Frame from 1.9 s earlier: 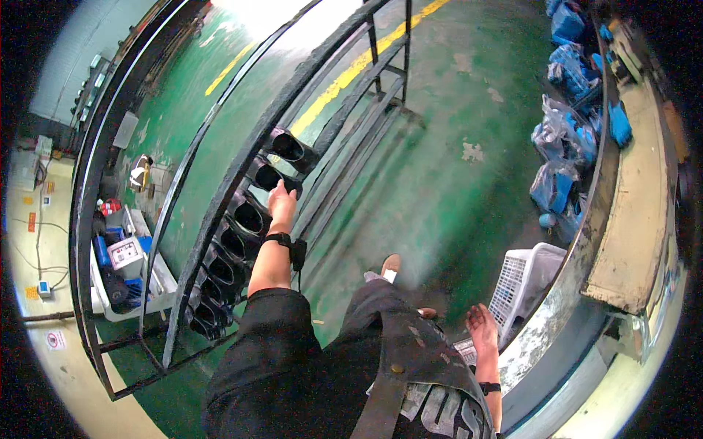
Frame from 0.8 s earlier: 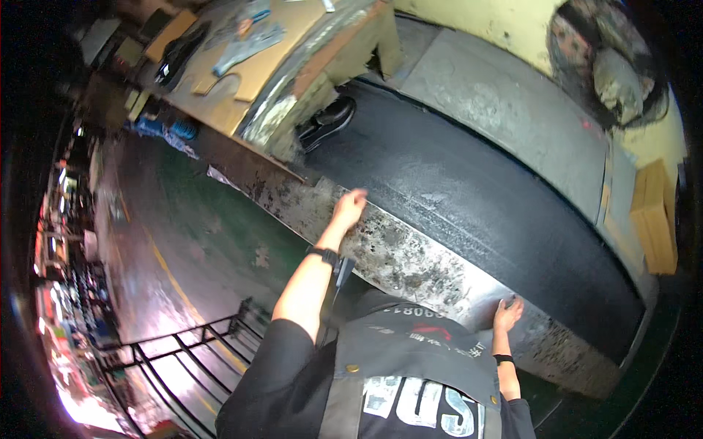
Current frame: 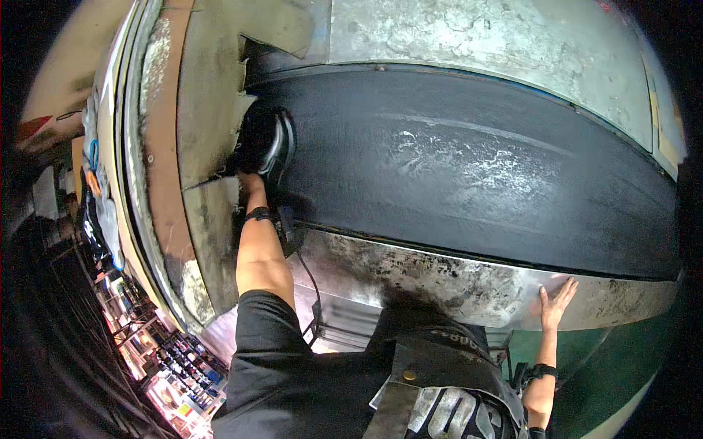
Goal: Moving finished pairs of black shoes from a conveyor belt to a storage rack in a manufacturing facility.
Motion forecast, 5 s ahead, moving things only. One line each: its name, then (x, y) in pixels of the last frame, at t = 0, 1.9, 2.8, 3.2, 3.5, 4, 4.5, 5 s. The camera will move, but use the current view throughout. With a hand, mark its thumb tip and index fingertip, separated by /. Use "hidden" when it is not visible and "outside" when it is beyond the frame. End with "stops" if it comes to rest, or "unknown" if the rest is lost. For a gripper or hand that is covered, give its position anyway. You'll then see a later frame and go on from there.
pair of black slip-on shoes: (269, 148) (496, 367) (409, 350) (330, 403) (308, 389) (327, 411) (334, 412) (334, 411)
left hand: (256, 171)/(250, 174) (450, 373)/(452, 360) (369, 392)/(355, 378) (347, 413)/(337, 404) (328, 399)/(324, 398) (333, 404)/(336, 403) (339, 398)/(339, 404) (346, 400)/(346, 402)
right hand: (543, 290)/(573, 278) (553, 304)/(538, 311) (474, 325)/(458, 325) (367, 355)/(365, 346) (317, 344)/(324, 338) (312, 348)/(319, 346) (322, 346)/(327, 344) (328, 345)/(332, 340)

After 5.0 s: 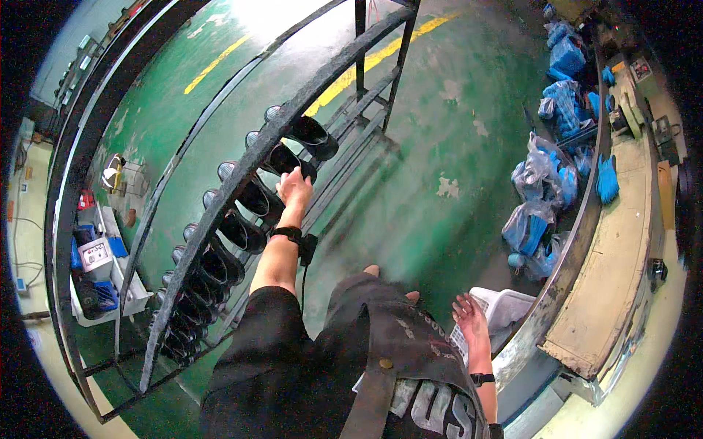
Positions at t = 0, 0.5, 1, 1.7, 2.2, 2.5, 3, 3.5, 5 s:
left hand: (308, 179)/(300, 173) (287, 220)/(277, 203) (347, 330)/(350, 324) (339, 377)/(337, 369) stops
right hand: (473, 300)/(466, 296) (458, 324)/(455, 322) (475, 362)/(480, 356) (474, 382)/(484, 383) (476, 389)/(480, 394) stops

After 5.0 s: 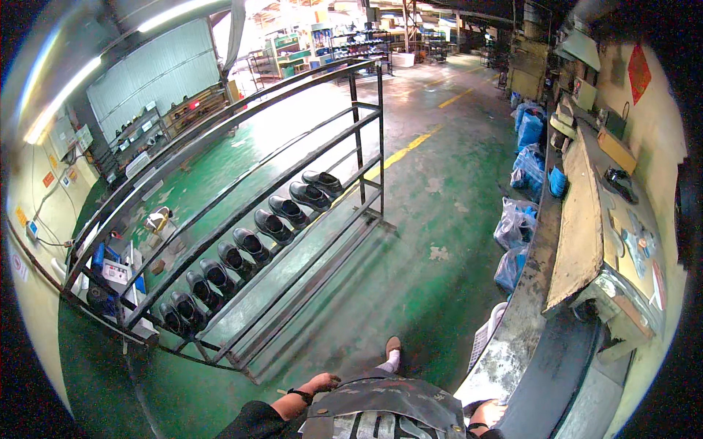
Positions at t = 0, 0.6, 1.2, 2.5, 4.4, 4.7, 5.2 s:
left hand: (338, 385)/(341, 381) (335, 385)/(340, 381) (337, 386)/(340, 383) (335, 385)/(341, 383) (216, 272)/(211, 262) (191, 284)/(177, 263) (189, 290)/(183, 272)
right hand: (500, 401)/(509, 405) (499, 402)/(508, 406) (499, 402)/(508, 406) (497, 403)/(508, 405) (503, 361)/(513, 354) (406, 267)/(406, 263) (298, 174)/(293, 179)

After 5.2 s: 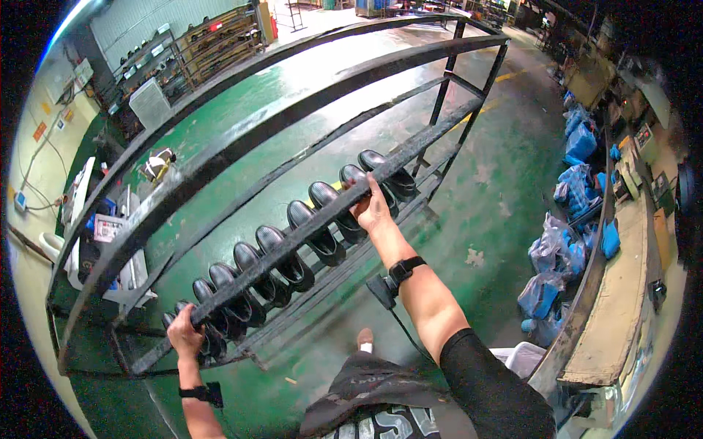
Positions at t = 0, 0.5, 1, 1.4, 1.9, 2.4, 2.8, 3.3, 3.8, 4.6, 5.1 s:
black metal shoe rack: (302, 230) (305, 241) (349, 287) (375, 295) (378, 301) (370, 306) (349, 314) (354, 300) (382, 278) stops
left hand: (201, 327)/(190, 306) (200, 336)/(190, 318) (193, 370)/(188, 356) (251, 395)/(241, 378) (268, 401)/(259, 386) (267, 397)/(258, 381) (273, 393)/(263, 379) (273, 384)/(263, 366) (348, 397)/(353, 387) (345, 434)/(341, 424) outside/(345, 432)
right hand: (369, 174)/(359, 178) (370, 185)/(368, 193) (403, 265)/(400, 276) (468, 248)/(455, 254) (466, 269)/(474, 265) (463, 294)/(470, 286) (431, 425)/(435, 418) outside outside (566, 378)/(570, 371) (551, 404)/(552, 406)

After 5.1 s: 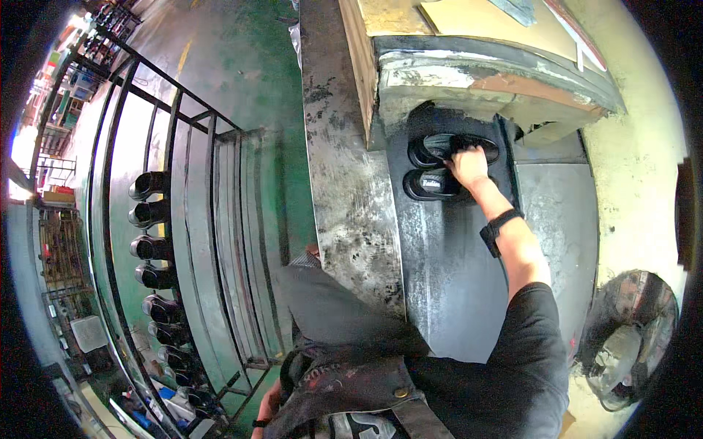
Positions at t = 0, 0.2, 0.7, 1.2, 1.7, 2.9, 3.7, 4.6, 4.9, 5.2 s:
pair of black slip-on shoes: (448, 167) (451, 175) (453, 206) (459, 210) (395, 306) (329, 355) (296, 283) (146, 141) (151, 143) (151, 145)
left hand: (283, 383)/(282, 376) (285, 385)/(284, 378) (290, 384)/(291, 377) (291, 373)/(293, 367) (326, 303)/(326, 286) (291, 341)/(287, 318) (331, 314)/(315, 302) (171, 132)/(162, 141) (168, 140)/(159, 130) (167, 144)/(160, 136)
right hand: (450, 164)/(459, 164) (450, 186)/(455, 176) (463, 201)/(450, 189) (465, 199)/(467, 200) (416, 279)/(414, 276) (347, 340)/(347, 338) (307, 267)/(307, 264) (344, 229)/(351, 205) stops

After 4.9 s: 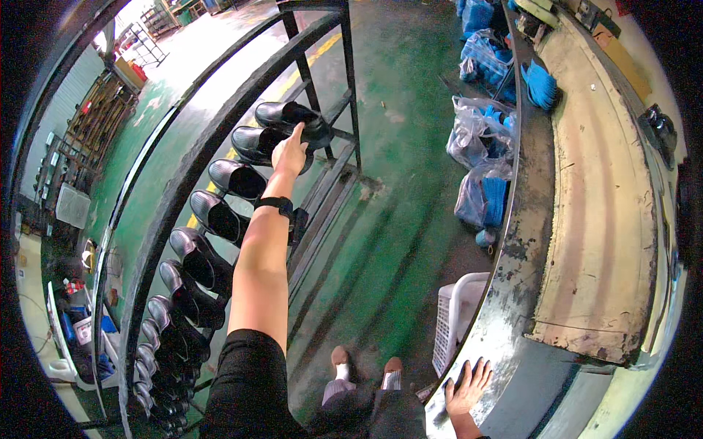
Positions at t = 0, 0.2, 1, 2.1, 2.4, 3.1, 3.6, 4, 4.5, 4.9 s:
black metal shoe rack: (203, 241) (203, 241) (203, 241) (203, 241) (203, 241) (203, 241) (178, 347) (186, 341) (200, 359) (195, 375)
left hand: (305, 146)/(301, 125) (303, 151)/(298, 133) (356, 377)/(359, 379) outside/(314, 436) outside (176, 417)/(165, 408) (135, 404)/(119, 391) (141, 420)/(132, 412) (156, 437)/(145, 422) (154, 436)/(141, 421)
right hand: (451, 381)/(470, 364) (452, 381)/(470, 364) (451, 375)/(469, 358) (394, 426)/(405, 405) outside outside outside outside outside outside

